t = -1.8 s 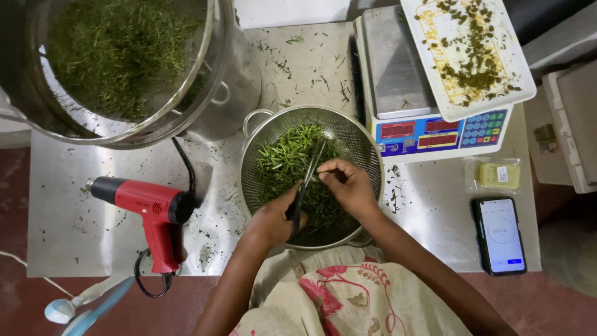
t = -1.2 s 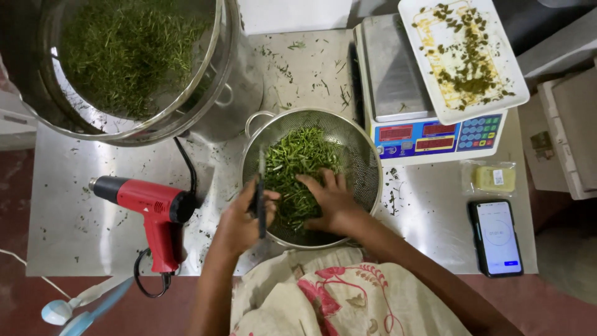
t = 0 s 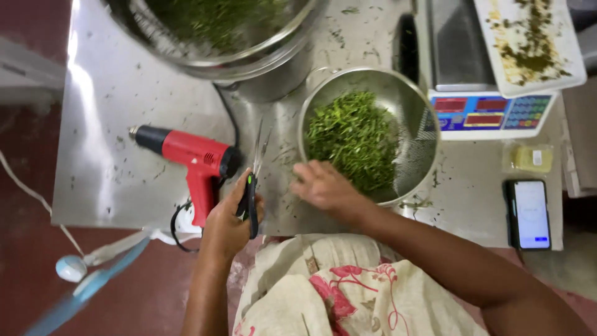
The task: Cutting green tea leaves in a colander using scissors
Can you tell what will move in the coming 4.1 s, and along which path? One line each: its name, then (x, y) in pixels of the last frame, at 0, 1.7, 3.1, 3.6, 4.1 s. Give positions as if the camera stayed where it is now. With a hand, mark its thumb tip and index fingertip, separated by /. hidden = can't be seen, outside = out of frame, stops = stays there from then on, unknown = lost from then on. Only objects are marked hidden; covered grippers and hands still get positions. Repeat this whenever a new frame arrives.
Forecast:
black-handled scissors: (252, 182) (248, 205) (266, 165) (255, 156) (272, 167)
left hand: (265, 209)/(251, 171) (260, 224)/(246, 200) (274, 185)/(261, 146) (256, 168)/(253, 140) (268, 183)/(270, 152)
right hand: (295, 190)/(302, 190) (296, 196)/(296, 197) (478, 189)/(470, 188) (420, 170)/(423, 164) (420, 166)/(422, 167)

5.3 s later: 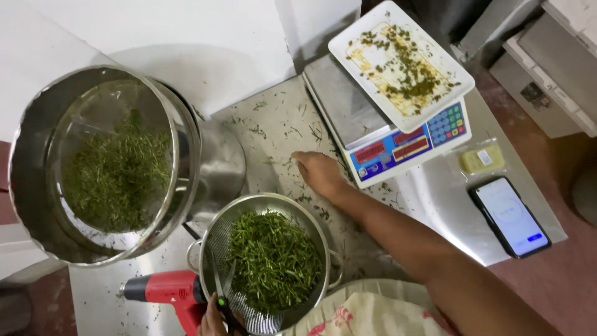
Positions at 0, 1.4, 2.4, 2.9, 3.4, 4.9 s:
black-handled scissors: (223, 299) (215, 298) (253, 274) (276, 255) (259, 271) (270, 265)
small bunch of green tea stems: hidden (363, 221) (393, 236) (325, 259) (291, 255) (290, 262)
left hand: (232, 313)/(214, 296) (239, 310)/(213, 293) (274, 293)/(256, 267) (297, 277)/(284, 244) (284, 285)/(269, 254) (279, 286)/(271, 258)
right hand: (298, 164)/(292, 158) (364, 214)/(356, 226) (393, 220)/(385, 222) (331, 252)/(324, 250) (307, 256)/(293, 246) (314, 263)/(305, 266)

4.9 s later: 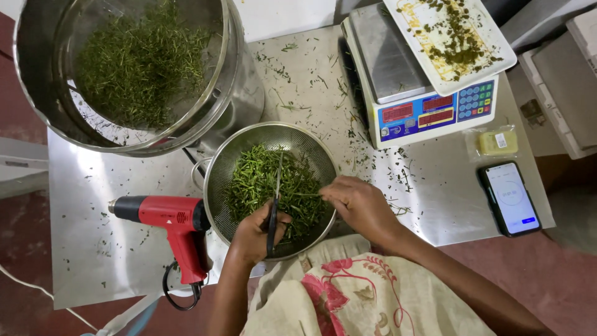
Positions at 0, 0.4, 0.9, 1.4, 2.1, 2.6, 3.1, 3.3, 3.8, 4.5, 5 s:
black-handled scissors: (275, 203) (279, 205) (288, 205) (289, 204) (285, 193) stops
small bunch of green tea stems: (306, 194) (313, 185) (309, 189) (309, 186) (299, 178) (301, 176) (292, 176) (289, 177) (291, 169) (290, 176) (292, 171)
left hand: (281, 225)/(276, 197) (288, 233)/(285, 202) (293, 233)/(296, 203) (294, 228)/(299, 205) (291, 217)/(295, 194) stops
right hand: (330, 199)/(321, 200) (339, 189)/(331, 189) (333, 190)/(323, 190) (336, 188)/(324, 185) (312, 179)/(305, 177) (310, 177)/(307, 172) (298, 179)/(296, 176) (294, 181)/(293, 179) (297, 174)/(292, 163) (292, 178)/(289, 175) (297, 175)/(293, 168)

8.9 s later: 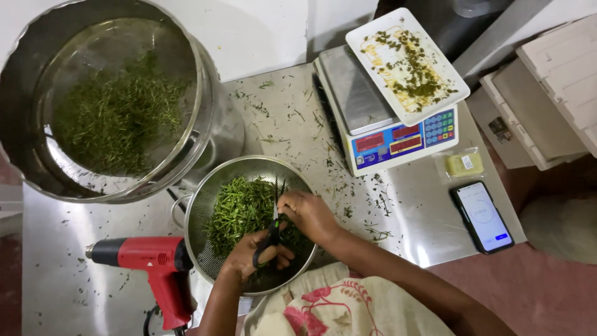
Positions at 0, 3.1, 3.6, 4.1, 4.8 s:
black-handled scissors: (274, 224) hidden hidden (215, 247) (233, 237)
right hand: (285, 208)/(282, 209) (248, 101)/(251, 100) (286, 123)/(287, 123) (302, 140)/(302, 141) (323, 153)/(323, 159)

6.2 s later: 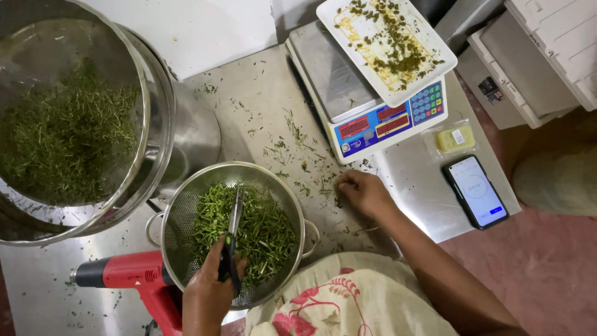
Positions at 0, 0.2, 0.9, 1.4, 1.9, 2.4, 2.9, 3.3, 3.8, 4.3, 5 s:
black-handled scissors: (230, 238) (227, 240) (228, 241) (229, 241) (234, 241) (228, 240) (245, 232) (244, 232) (232, 235) (233, 235) (242, 229)
small bunch of green tea stems: (337, 193) (338, 189) (330, 190) (323, 191) (310, 203) (258, 243) (257, 250) (256, 250) hidden hidden hidden
left hand: (244, 265)/(224, 237) (243, 267)/(222, 239) (242, 271)/(220, 243) (245, 270)/(226, 241) (249, 271)/(229, 239) (250, 258)/(232, 228) (258, 258)/(242, 229) (258, 256)/(245, 227) (248, 253)/(237, 227) (249, 254)/(238, 227) (257, 252)/(246, 223)
right hand: (341, 186)/(338, 188) (347, 182)/(343, 183) (361, 174)/(364, 180) (332, 184)/(326, 191) (312, 199)/(307, 199) (260, 240)/(257, 240) (261, 249)/(256, 250) (260, 255)/(258, 257) (313, 150)/(307, 148) (311, 153)/(305, 155) (321, 188)/(319, 185)

